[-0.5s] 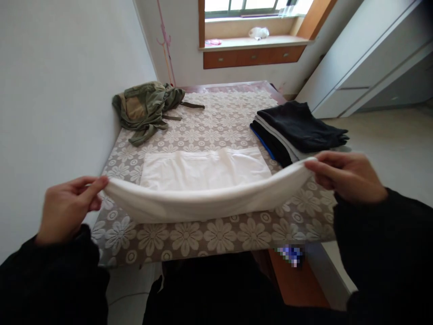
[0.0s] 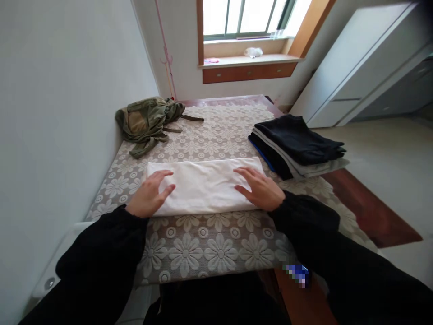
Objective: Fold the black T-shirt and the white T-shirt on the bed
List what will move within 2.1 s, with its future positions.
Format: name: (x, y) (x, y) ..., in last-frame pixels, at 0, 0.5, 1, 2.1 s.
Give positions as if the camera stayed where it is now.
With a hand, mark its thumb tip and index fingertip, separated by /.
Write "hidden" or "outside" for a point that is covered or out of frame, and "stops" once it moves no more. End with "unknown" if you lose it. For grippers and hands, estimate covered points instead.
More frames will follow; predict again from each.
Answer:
left hand: (173, 183)/(173, 174) (203, 184)/(202, 169) (204, 184)/(203, 169) (204, 187)/(202, 171)
right hand: (237, 183)/(234, 170) (207, 184)/(205, 169) (208, 184)/(205, 169) (207, 187)/(205, 172)

